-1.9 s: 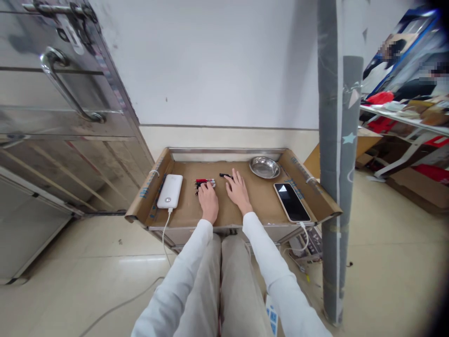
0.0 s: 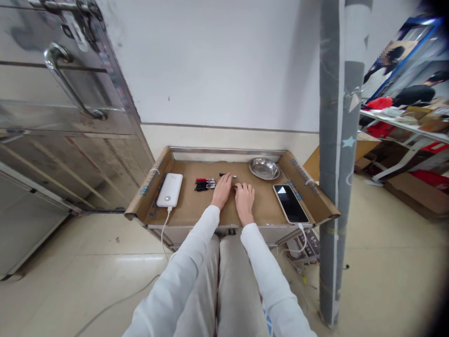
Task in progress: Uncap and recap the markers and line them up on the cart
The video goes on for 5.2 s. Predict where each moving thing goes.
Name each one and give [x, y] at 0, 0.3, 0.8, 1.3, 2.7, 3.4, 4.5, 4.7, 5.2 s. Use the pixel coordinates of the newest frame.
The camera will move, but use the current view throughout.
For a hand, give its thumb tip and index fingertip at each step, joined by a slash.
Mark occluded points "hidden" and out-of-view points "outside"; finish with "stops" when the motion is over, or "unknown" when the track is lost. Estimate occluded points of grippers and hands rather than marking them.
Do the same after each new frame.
black-capped marker: [228, 176] [232, 183] [228, 186] [222, 185] hidden hidden [229, 184] stops
left hand: [228, 184]/[234, 176] [230, 185]/[233, 181] [225, 190]/[226, 187] [221, 189]/[224, 184] [224, 195]/[228, 195] [215, 192]/[215, 186] [228, 183]/[225, 180] [228, 182]/[226, 179] [218, 179]/[220, 178]
right hand: [237, 188]/[235, 186] [238, 187]/[237, 185] [237, 188]/[234, 186] [231, 194]/[225, 180] [234, 195]/[228, 187] [235, 194]/[228, 187] [234, 188]/[229, 182] stops

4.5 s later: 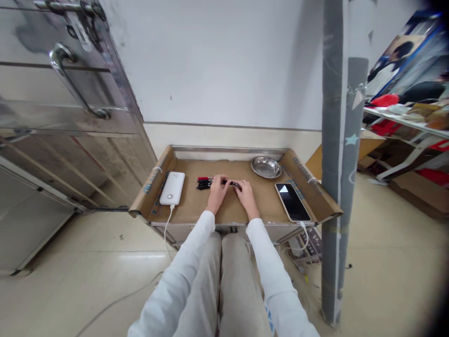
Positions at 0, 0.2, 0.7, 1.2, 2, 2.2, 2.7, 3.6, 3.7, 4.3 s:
black-capped marker: [206, 188] [206, 188] [206, 188] [206, 188] [206, 188] [206, 188] [206, 188] [206, 188] [220, 187] [228, 185]
left hand: [230, 181]/[227, 179] [230, 181]/[228, 178] [220, 177]/[222, 176] [222, 179]/[224, 178] [226, 186]/[231, 180] [229, 187]/[230, 184] [227, 183]/[225, 181] [216, 189]/[216, 186] [225, 189]/[225, 188] [231, 184]/[228, 179]

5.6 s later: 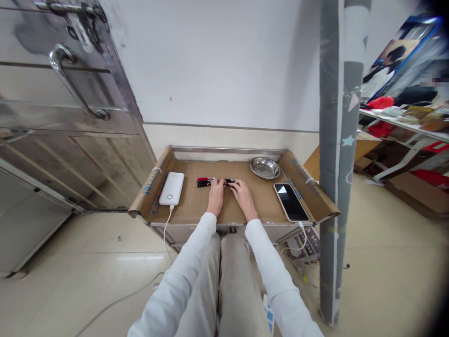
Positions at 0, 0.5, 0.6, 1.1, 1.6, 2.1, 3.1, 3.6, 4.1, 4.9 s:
black-capped marker: [206, 185] [206, 185] [206, 185] [206, 185] [207, 186] [224, 184] [227, 185] stops
left hand: [225, 186]/[226, 184] [229, 188]/[229, 187] [228, 186]/[228, 186] [225, 185]/[226, 186] [215, 187]/[214, 185] [225, 186]/[224, 184] [226, 183]/[223, 179] [228, 184]/[226, 179] [228, 185]/[229, 179] [223, 182]/[219, 177]

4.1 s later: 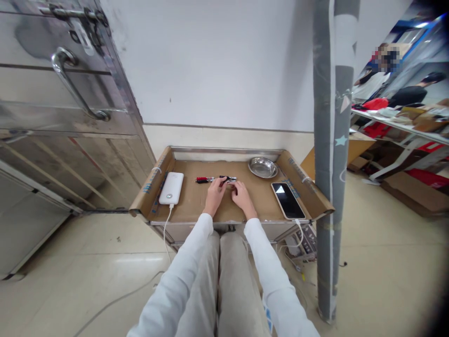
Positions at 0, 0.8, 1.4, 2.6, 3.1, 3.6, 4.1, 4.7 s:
black-capped marker: [205, 182] [205, 182] [205, 182] [205, 182] [205, 182] [206, 182] [224, 184] [227, 184]
left hand: [227, 184]/[227, 178] [222, 181]/[218, 176] [227, 189]/[229, 188] [224, 186]/[224, 187] [212, 185]/[212, 180] [212, 184]/[210, 181] [223, 182]/[222, 181] [228, 183]/[226, 179]

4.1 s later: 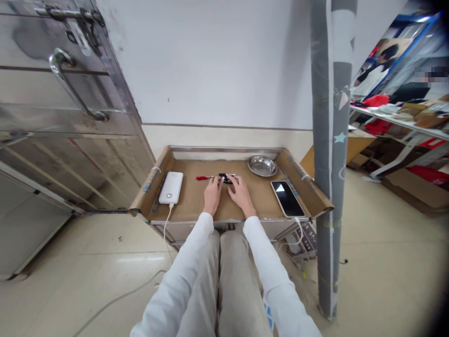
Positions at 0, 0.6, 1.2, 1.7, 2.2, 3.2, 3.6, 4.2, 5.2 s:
red-capped marker: [204, 178] [204, 178] [204, 178] [204, 178] [204, 178] [204, 178] [204, 178] [209, 178] [226, 182]
left hand: [223, 181]/[221, 180] [227, 182]/[225, 178] [219, 178]/[217, 176] [225, 186]/[226, 185] [220, 185]/[224, 182] [220, 183]/[219, 183] [210, 185]/[207, 177] [216, 180]/[215, 180] [225, 182]/[225, 174]
right hand: [231, 188]/[227, 175] [231, 186]/[226, 180] [233, 184]/[229, 180] [231, 186]/[227, 181] [230, 187]/[228, 186] [234, 186]/[230, 185] [236, 186]/[231, 186] [235, 186]/[231, 180] [232, 186]/[228, 182]

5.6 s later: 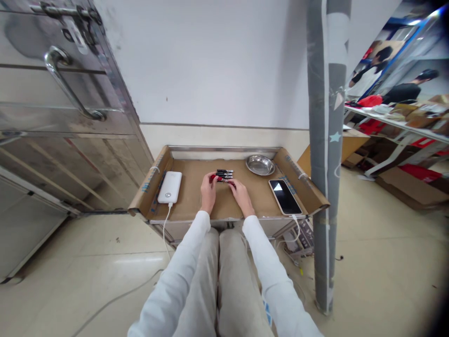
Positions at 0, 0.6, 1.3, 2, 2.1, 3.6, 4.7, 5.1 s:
left hand: [216, 177]/[215, 174] [222, 184]/[220, 184] [223, 186]/[223, 186] [211, 185]/[212, 183] [212, 185]/[212, 183] [223, 187]/[222, 186] [223, 182]/[226, 181] [224, 182]/[226, 182]
right hand: [230, 184]/[227, 181] [229, 185]/[226, 181] [229, 186]/[228, 186] [239, 185]/[238, 185] [240, 185]/[238, 185] [231, 187]/[230, 185] [232, 181]/[229, 180] [230, 184]/[226, 182]

